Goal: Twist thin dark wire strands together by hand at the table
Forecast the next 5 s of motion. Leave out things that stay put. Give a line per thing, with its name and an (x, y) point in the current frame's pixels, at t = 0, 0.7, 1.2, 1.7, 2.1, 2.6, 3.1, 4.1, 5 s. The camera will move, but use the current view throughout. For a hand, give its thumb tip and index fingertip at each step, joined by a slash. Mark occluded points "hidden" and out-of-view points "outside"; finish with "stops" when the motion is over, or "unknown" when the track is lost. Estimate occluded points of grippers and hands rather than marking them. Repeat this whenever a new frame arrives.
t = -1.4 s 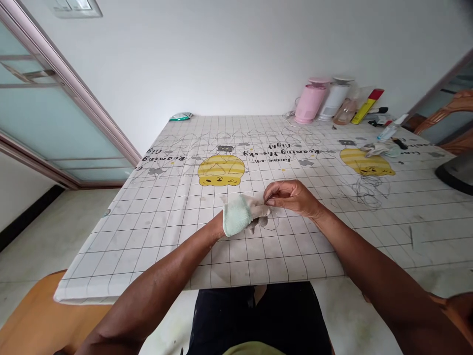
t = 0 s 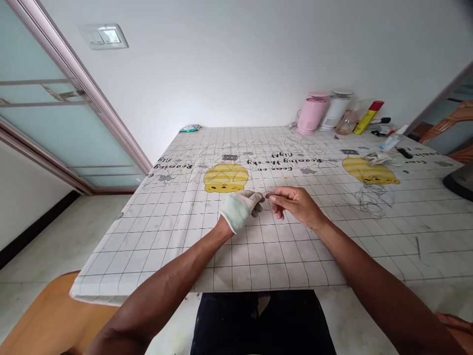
thin dark wire strands: (265, 198) (263, 198) (274, 190) (270, 194) (273, 190) (261, 195) (258, 193) (262, 189) (268, 187)
left hand: (260, 195)/(263, 202) (253, 222)/(252, 221) (264, 206)/(264, 190) (260, 203)/(254, 210) (264, 201)/(258, 193) (252, 193)/(253, 196) (249, 190)/(253, 190) (254, 198)/(257, 191) (257, 185)/(260, 193)
right hand: (272, 197)/(267, 198) (269, 192)/(269, 197) (278, 188)/(278, 192) (275, 189)/(275, 194) (276, 189)/(275, 195) (267, 200)/(265, 199) (266, 195)/(263, 196) (267, 192)/(263, 197) (277, 188)/(273, 189)

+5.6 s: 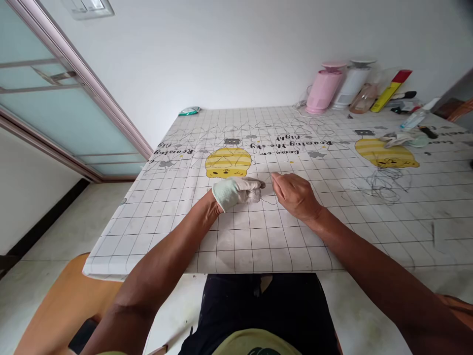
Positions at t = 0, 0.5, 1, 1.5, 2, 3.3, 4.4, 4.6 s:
thin dark wire strands: (269, 180) (267, 186) (279, 171) (279, 176) (268, 176) (266, 180) (274, 178) (274, 180)
left hand: (263, 185)/(261, 187) (262, 194)/(262, 194) unknown
right hand: (277, 180)/(268, 181) (273, 187)/(265, 190) (287, 173)/(283, 173) (285, 171)/(283, 175) (275, 181)/(266, 178) (268, 189)/(265, 187) (281, 174)/(278, 178) (282, 175)/(278, 179)

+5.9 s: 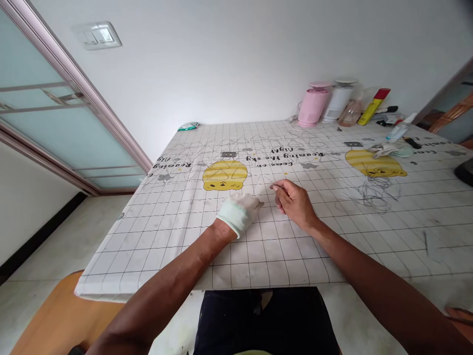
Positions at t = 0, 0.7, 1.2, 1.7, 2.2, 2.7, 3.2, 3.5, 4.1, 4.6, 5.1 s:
thin dark wire strands: (268, 193) (271, 190) (264, 191) (265, 192) (270, 190) (280, 216) (279, 218) (276, 213) (273, 213) (275, 216) (275, 216)
thin looped wire strand: hidden hidden hidden hidden hidden (272, 178) (270, 167) (303, 167) (401, 187) (423, 190) (421, 201)
left hand: (262, 203)/(253, 209) (266, 207)/(260, 199) (255, 194)/(261, 199) (256, 195)/(260, 199) (256, 203)/(262, 202) (278, 218)/(269, 228) (275, 219)/(268, 226) (272, 214)/(267, 222) (270, 216)/(267, 221) (272, 217)/(267, 223) (268, 218)/(269, 223)
right hand: (274, 187)/(271, 191) (277, 185)/(275, 191) (272, 189)/(270, 193) (273, 188)/(272, 193) (280, 183)/(278, 189) (270, 173)/(271, 177) (269, 166)/(271, 170) (304, 164)/(306, 169) (395, 190)/(398, 194) (420, 187)/(420, 190) (465, 177)/(464, 180)

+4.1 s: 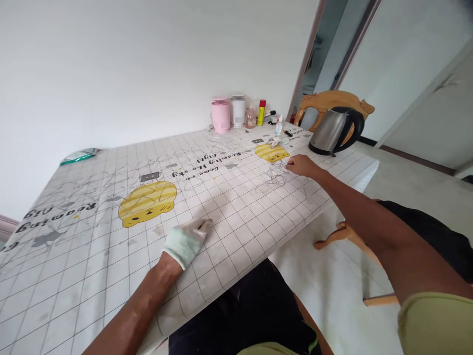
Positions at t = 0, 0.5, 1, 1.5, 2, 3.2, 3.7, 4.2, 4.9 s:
thin dark wire strands: (211, 220) (213, 222) (213, 222) (203, 211) (180, 204) (185, 209) (184, 209) (181, 210) (185, 206)
thin looped wire strand: (287, 166) (296, 164) (297, 171) stops
left hand: (208, 225)/(208, 230) (209, 225)/(209, 232) (206, 227)/(210, 231) (199, 211)/(204, 213) (177, 203)/(188, 207) (185, 217)/(188, 223) (182, 218)/(187, 224) (179, 219)/(183, 224) (179, 209)/(186, 212)
right hand: (286, 168)/(288, 171) (295, 163)/(296, 165) (307, 152)/(307, 154) (238, 170)/(244, 171) (186, 207)/(180, 213) (184, 198)/(186, 201) (184, 198)/(182, 205) (180, 207)/(178, 212) (186, 205)/(188, 208)

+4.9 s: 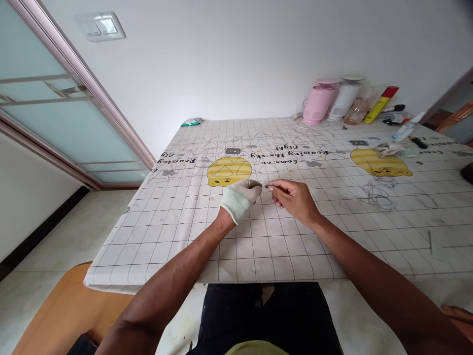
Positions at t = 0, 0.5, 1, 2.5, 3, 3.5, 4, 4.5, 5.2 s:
left hand: (258, 187)/(262, 192) (256, 188)/(260, 186) (266, 199)/(264, 200) (252, 178)/(250, 164) (270, 195)/(264, 201) (256, 176)/(257, 170) (256, 183)/(261, 187) (252, 188)/(262, 183) (251, 195)/(259, 196)

